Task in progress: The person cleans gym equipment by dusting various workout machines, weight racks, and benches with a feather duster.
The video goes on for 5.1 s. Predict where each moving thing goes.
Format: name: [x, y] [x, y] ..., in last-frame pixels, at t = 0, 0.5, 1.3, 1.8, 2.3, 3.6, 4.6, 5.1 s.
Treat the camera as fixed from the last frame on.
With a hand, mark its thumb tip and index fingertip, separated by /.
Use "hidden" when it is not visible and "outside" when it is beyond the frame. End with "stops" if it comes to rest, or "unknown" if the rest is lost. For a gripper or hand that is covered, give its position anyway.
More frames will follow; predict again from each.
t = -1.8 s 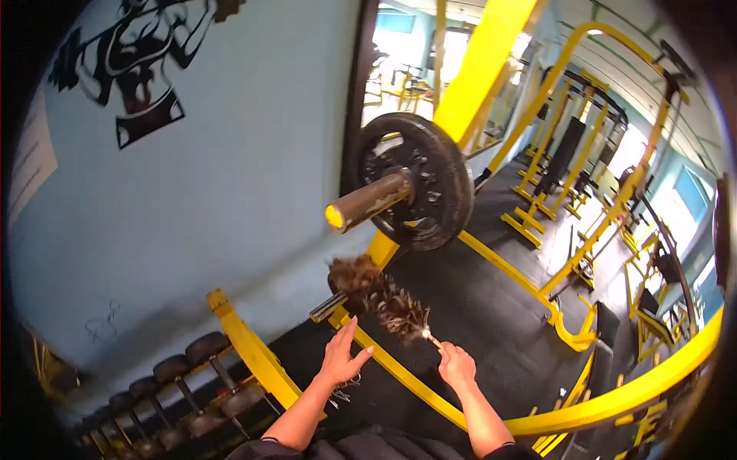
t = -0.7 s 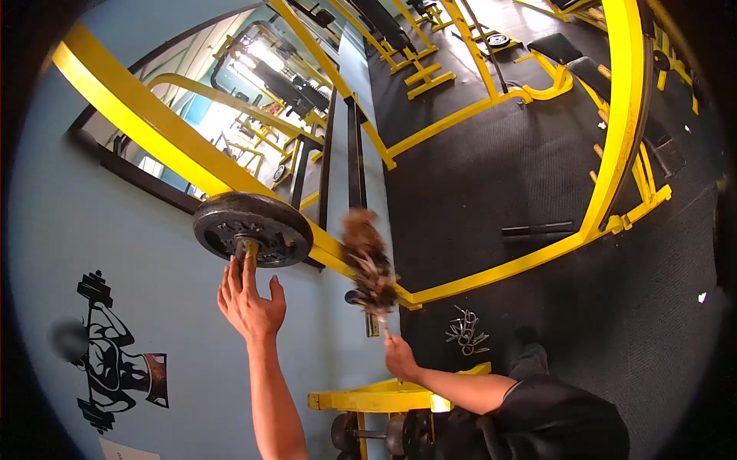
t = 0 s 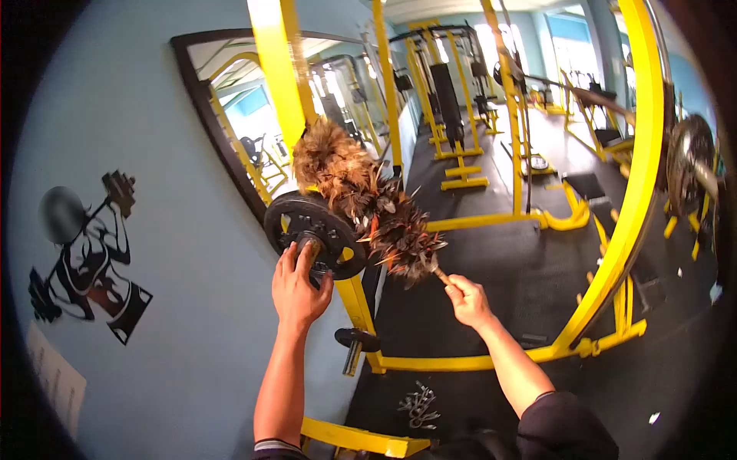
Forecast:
brown feather duster: [371, 209] [411, 256] [313, 210] [294, 192] [257, 9] hidden [664, 62] [624, 251]
left hand: [322, 275]/[305, 244] [300, 257]/[291, 256] [304, 264]/[258, 233] [316, 261]/[279, 228] [318, 142]/[288, 95] [283, 49]/[266, 13] [637, 37]/outside [657, 162]/[652, 129]
right hand: [449, 288]/[449, 281] [484, 326]/[482, 315] [447, 264]/[433, 247] [414, 163]/[391, 145] [418, 7]/outside unknown

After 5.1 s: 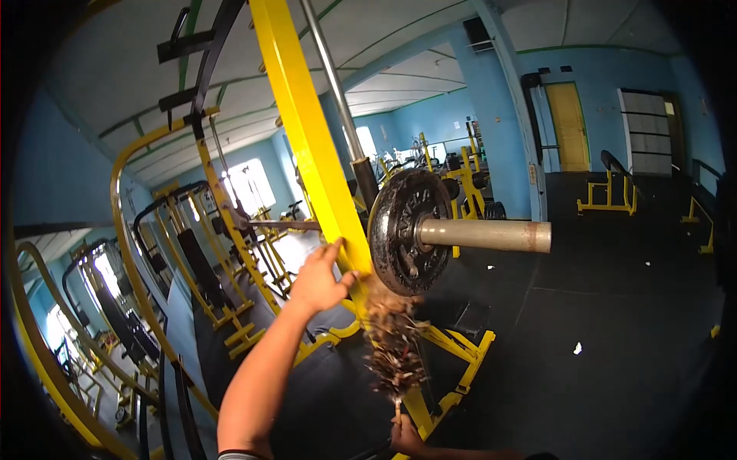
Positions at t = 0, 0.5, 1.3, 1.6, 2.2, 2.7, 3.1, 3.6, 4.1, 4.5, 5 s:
brown feather duster: [394, 347] [433, 366] [411, 285] [467, 344] [510, 248] [443, 196] [423, 239] [550, 217] [502, 280] [508, 321] [475, 398]
left hand: [354, 276]/[337, 240] [385, 341]/[365, 311] [382, 336]/[352, 293] [388, 372]/[362, 333] [407, 356]/[376, 325] [422, 273]/[399, 239] [386, 298]/[333, 276] [510, 299]/[470, 251] [452, 330]/[431, 297] [419, 404]/[407, 388] [454, 375]/[433, 383]
right hand: [391, 426]/[393, 420] [427, 451]/[426, 454] [444, 412]/[440, 403] [463, 430]/[461, 433] [524, 332]/[517, 341] [513, 268]/[512, 261] [532, 186]/[530, 180] [620, 255]/[618, 244] [580, 311]/[581, 307] [559, 373]/[560, 372] [523, 397]/[513, 398]

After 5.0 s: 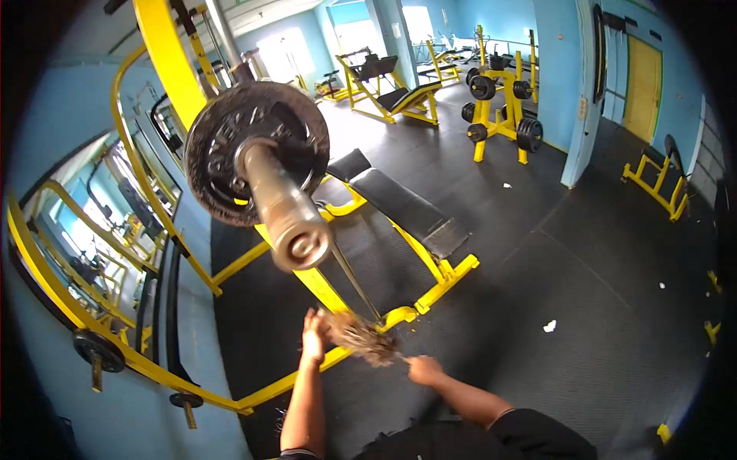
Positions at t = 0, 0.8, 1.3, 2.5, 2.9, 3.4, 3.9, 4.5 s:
brown feather duster: [364, 340] [336, 289] [409, 305] [397, 308] [400, 317] [401, 304] [449, 283] [470, 270]
left hand: [320, 313]/[313, 309] [339, 313]/[325, 303] [357, 329]/[335, 325] [391, 340]/[370, 343] [394, 344]/[374, 346] [416, 342]/[404, 343] [418, 327]/[407, 328] [433, 300]/[424, 300]
right hand: [412, 369]/[406, 362] [407, 302]/[396, 292] [423, 320]/[423, 322] [423, 314]/[422, 317] [427, 327]/[427, 331] [429, 323]/[428, 325] [459, 300]/[458, 301] [456, 292]/[455, 295]

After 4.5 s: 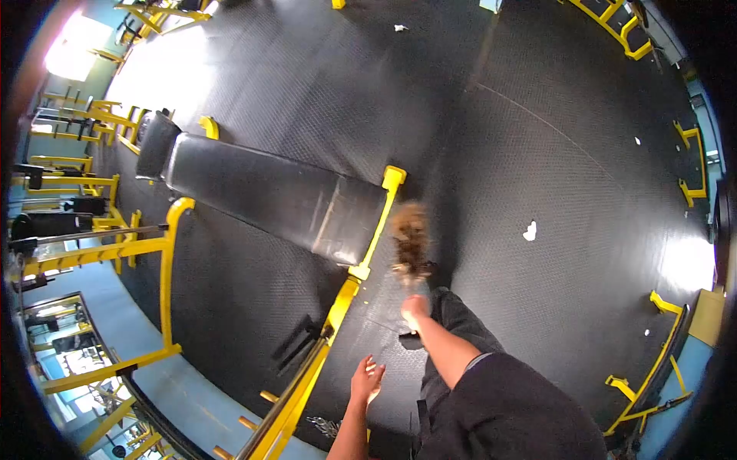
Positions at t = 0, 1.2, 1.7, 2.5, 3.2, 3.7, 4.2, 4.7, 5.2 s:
brown feather duster: [410, 246] [341, 37] [53, 287] outside hidden hidden hidden hidden hidden
left hand: [382, 367]/[369, 358] [354, 193]/[344, 206] [255, 346]/[245, 367] unknown
right hand: [404, 303]/[405, 306] [445, 102]/[447, 102] [149, 146]/[144, 171] [191, 444]/[177, 447] [133, 432]/[125, 434] [97, 390]/[90, 389] [98, 388]/[91, 379] [84, 347]/[78, 340] [59, 292]/[55, 291]

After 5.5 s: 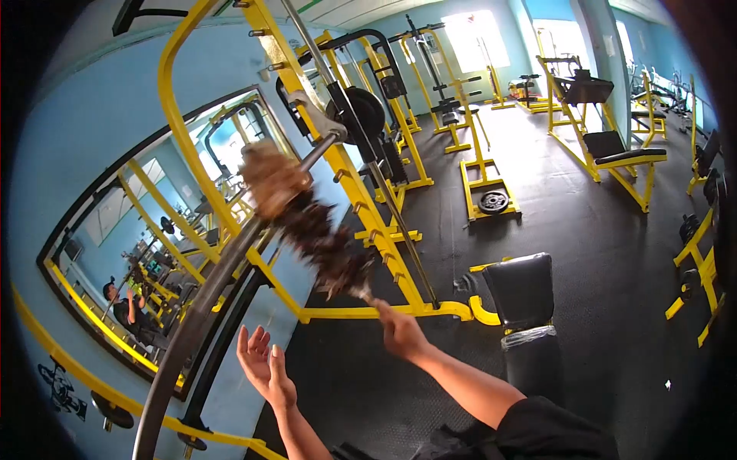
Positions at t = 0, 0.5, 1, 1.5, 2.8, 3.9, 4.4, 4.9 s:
brown feather duster: [309, 224] [339, 168] [335, 124] [368, 187] [373, 129] [402, 121] [410, 169] [412, 202]
left hand: [275, 349]/[244, 328] [292, 268]/[268, 253] [323, 220]/[300, 211] [353, 196]/[333, 188] [370, 184]/[355, 177] [370, 212]/[356, 205] [377, 224]/[361, 220] [401, 218]/[389, 211]
right hand: [383, 316]/[377, 301] [391, 249]/[388, 235] [401, 172]/[396, 158] [425, 227]/[422, 223] [423, 175]/[420, 167] [438, 169]/[437, 163] [443, 214]/[442, 210] [459, 238]/[459, 238]

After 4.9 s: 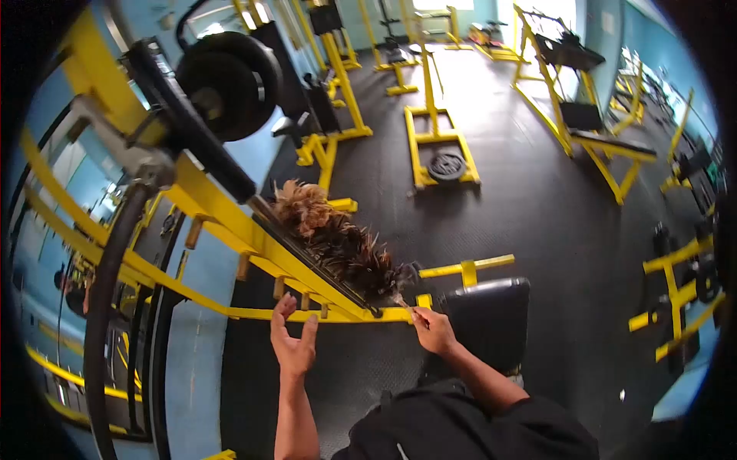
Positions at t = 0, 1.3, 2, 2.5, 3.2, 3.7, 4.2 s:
brown feather duster: [336, 244] [288, 78] [212, 129] [257, 165] [167, 206] [214, 161] [312, 154]
left hand: [314, 320]/[291, 300] [333, 190]/[298, 171] [308, 124]/[256, 145] [322, 130]/[293, 144] [276, 118]/[259, 129] [305, 94]/[308, 99] [344, 78]/[341, 88]
right hand: [415, 318]/[415, 313] [352, 156]/[347, 150] [307, 146]/[303, 149] [328, 132]/[321, 132] [259, 174]/[256, 177] [277, 149]/[281, 154] [332, 128]/[333, 133]

